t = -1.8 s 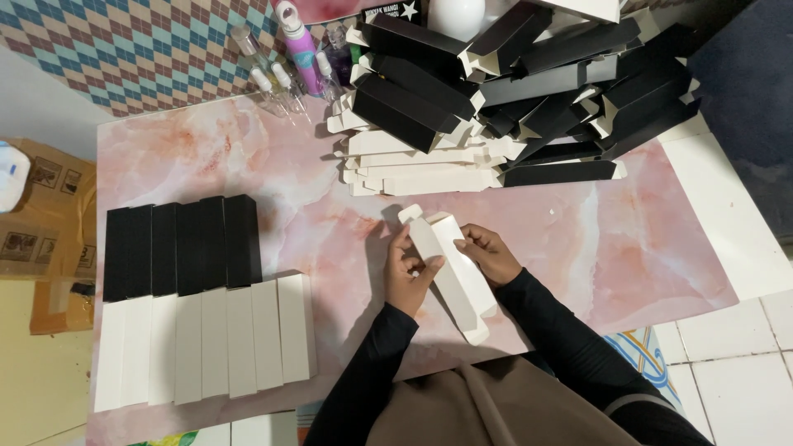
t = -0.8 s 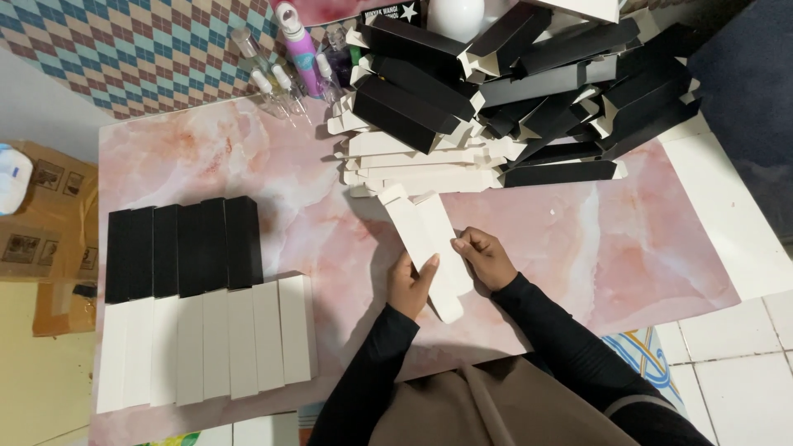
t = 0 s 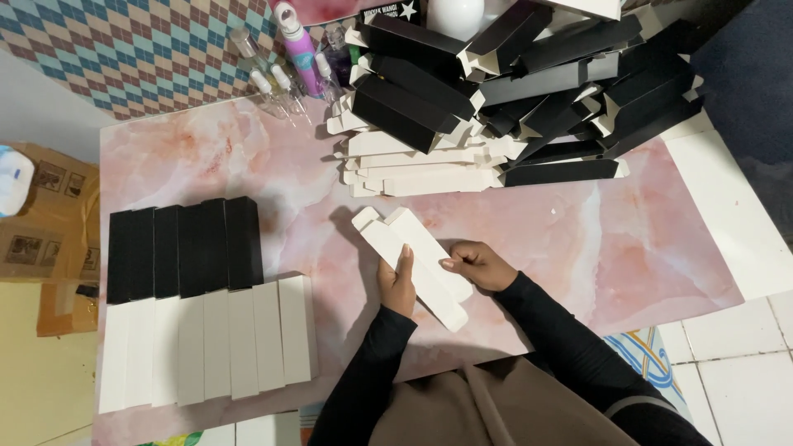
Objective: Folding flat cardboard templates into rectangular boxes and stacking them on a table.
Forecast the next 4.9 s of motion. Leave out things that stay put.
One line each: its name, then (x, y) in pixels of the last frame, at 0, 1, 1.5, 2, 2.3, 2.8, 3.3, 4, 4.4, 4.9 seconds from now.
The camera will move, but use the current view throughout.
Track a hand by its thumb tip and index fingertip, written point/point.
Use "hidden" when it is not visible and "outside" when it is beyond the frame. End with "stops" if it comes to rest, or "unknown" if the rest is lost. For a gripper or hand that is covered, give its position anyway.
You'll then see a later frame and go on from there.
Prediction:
white cardboard box: (416, 263) (450, 303) (454, 306) (455, 309) (456, 307) (454, 304) (449, 295) (446, 290) (448, 284) (437, 289)
left hand: (407, 248)/(395, 230) (436, 259)/(432, 253) (442, 260)/(402, 223) (439, 265)/(406, 234) (447, 267)/(428, 240) (455, 268)/(444, 250) (438, 253)/(444, 238) (433, 247)/(431, 228) (437, 246)/(431, 227) (425, 238)/(431, 230)
right hand: (442, 261)/(458, 273) (448, 247)/(460, 265) (449, 243)/(446, 240) (448, 247)/(453, 260) (456, 240)/(457, 254) (452, 241)/(454, 246) (449, 241)/(454, 232) (449, 236)/(452, 244) (460, 229)/(455, 228) (453, 232)/(458, 228)

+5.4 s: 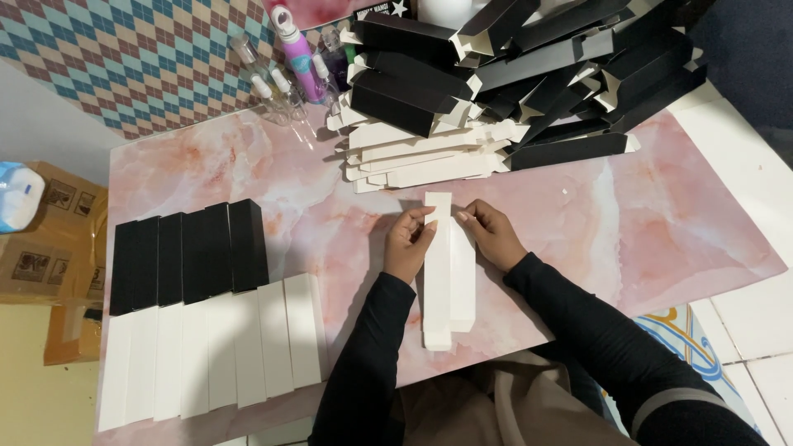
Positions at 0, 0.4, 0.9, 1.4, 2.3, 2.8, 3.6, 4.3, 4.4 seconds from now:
white cardboard box: (449, 271) (456, 279) (457, 278) (460, 274) (462, 279) (462, 282) (459, 279) (459, 275) (458, 272)
left hand: (432, 226)/(432, 210) (443, 235)/(440, 219) (443, 233)/(438, 223) (443, 227)/(439, 209) (442, 236)/(442, 214) (448, 231)/(434, 208) (449, 232)/(447, 226) (438, 226)/(438, 219) (432, 221)/(433, 217)
right hand: (459, 213)/(460, 222) (460, 216)/(464, 232) (451, 224)/(455, 220) (463, 210)/(464, 193) (451, 227)/(451, 212) (450, 224)/(447, 221) (456, 218)/(456, 223) (455, 215)/(452, 214) (460, 216)/(461, 220)

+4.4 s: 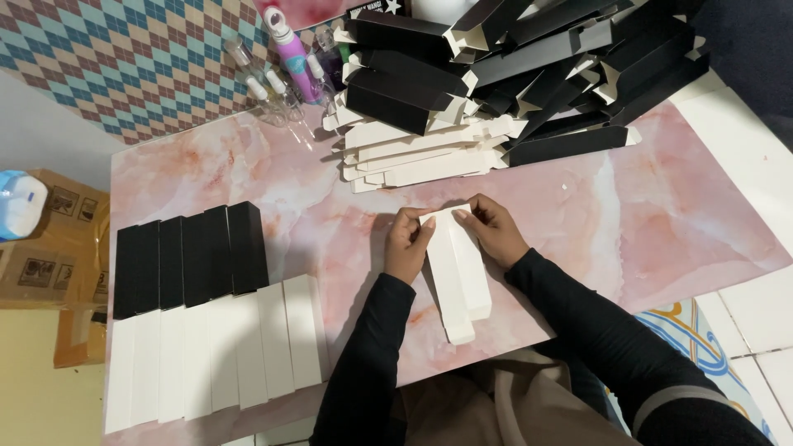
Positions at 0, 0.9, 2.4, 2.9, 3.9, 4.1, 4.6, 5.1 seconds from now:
white cardboard box: (457, 270) (463, 274) (453, 234) (450, 255) (453, 214) (448, 239) (450, 294) (450, 305)
left hand: (430, 220)/(431, 216) (441, 226)/(437, 218) (438, 226)/(429, 204) (442, 225)/(441, 219) (450, 248)/(431, 212) (448, 280)/(433, 248) (448, 326)/(438, 293) (447, 327)/(438, 297)
right hand: (459, 214)/(459, 218) (451, 219)/(452, 209) (470, 199)/(463, 184) (446, 219)/(456, 229) (467, 236)/(471, 201) (463, 282)/(466, 247) (469, 323)/(457, 297) (465, 325)/(477, 297)

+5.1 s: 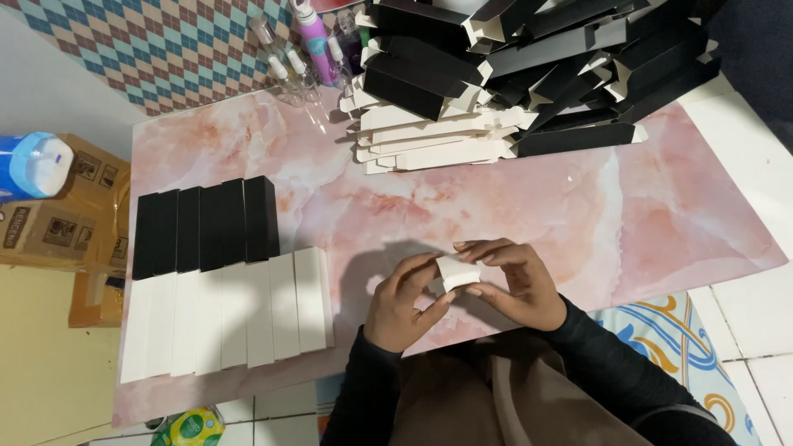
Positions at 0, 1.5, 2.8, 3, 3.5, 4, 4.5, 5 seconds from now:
white cardboard box: (456, 273) (460, 254) (465, 265) (460, 264) (458, 260) (472, 255) (456, 249) (455, 249)
left hand: (451, 294)/(445, 265) (450, 287)/(420, 241) (459, 289)/(452, 255) (457, 288)/(435, 262) (457, 288)/(454, 276) (483, 336)/(442, 239) (470, 304)/(441, 241) (471, 302)/(457, 244)
right hand: (469, 291)/(482, 264) (464, 292)/(467, 260) (468, 257)/(467, 239) (467, 285)/(469, 264) (471, 277)/(467, 268) (461, 213)/(469, 193) (444, 258)/(449, 183) (444, 198)/(451, 194)

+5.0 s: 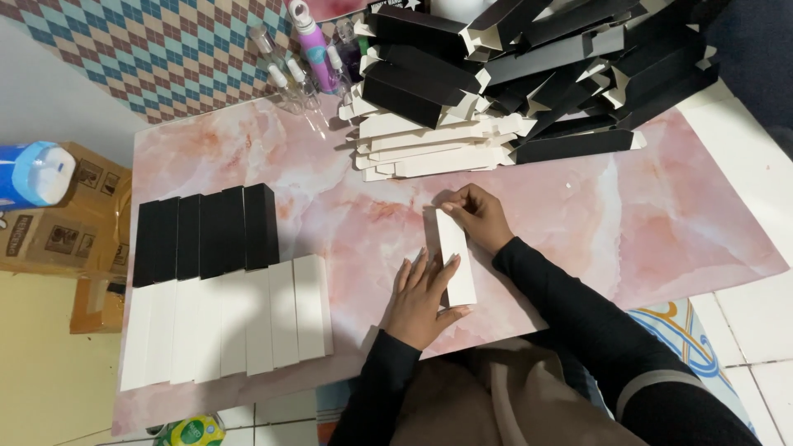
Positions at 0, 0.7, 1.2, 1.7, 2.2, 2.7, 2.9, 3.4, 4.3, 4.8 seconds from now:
white cardboard box: (455, 256) (448, 250) (441, 248) (446, 244) (445, 246) (389, 223) (334, 200) (288, 196) (272, 210) (283, 216)
left hand: (471, 310)/(457, 252) (468, 303)/(439, 242) (462, 292)/(432, 239) (459, 285)/(436, 239) (466, 296)/(437, 245) (425, 279)/(382, 228) (360, 255)/(323, 207) (301, 241)/(289, 215) (313, 229)/(295, 187) (456, 257)/(442, 207)
right hand: (444, 205)/(451, 202) (435, 233)/(438, 198) (435, 226)/(444, 184) (436, 233)/(441, 187) (443, 207)/(452, 194) (406, 244)/(393, 219) (346, 218)/(330, 198) (274, 202)/(282, 194) (296, 205)/(290, 179) (431, 234)/(429, 210)

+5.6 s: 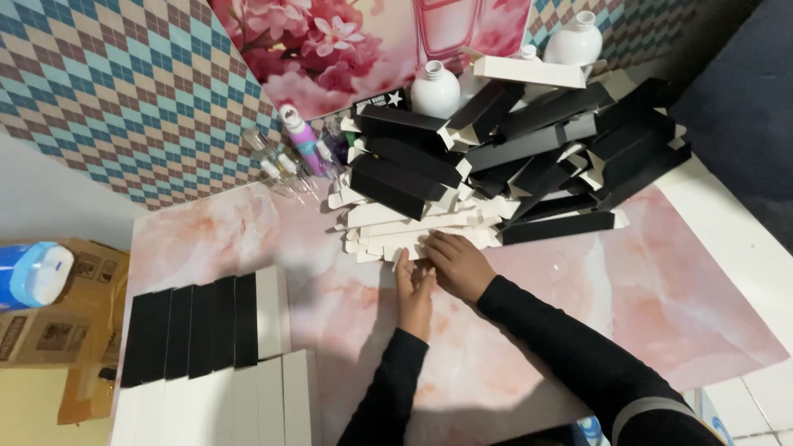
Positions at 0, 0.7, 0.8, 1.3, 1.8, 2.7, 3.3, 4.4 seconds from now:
flat white cardboard template: (428, 245) (401, 273) (400, 280) (431, 351) (438, 347) (435, 355) (421, 348) (440, 343)
left hand: (432, 274)/(402, 249) (438, 315)/(389, 288) (433, 330)/(399, 299) (435, 358)/(419, 322) (444, 364)/(432, 328) (438, 360)/(424, 323) (419, 359)/(392, 319) (449, 367)/(429, 326)
right hand: (428, 264)/(421, 247) (446, 291)/(432, 275) (451, 304)/(444, 289) (454, 359)/(458, 343) (450, 303)/(454, 297) (447, 381)/(455, 354) (428, 371)/(422, 342) (444, 305)/(451, 295)

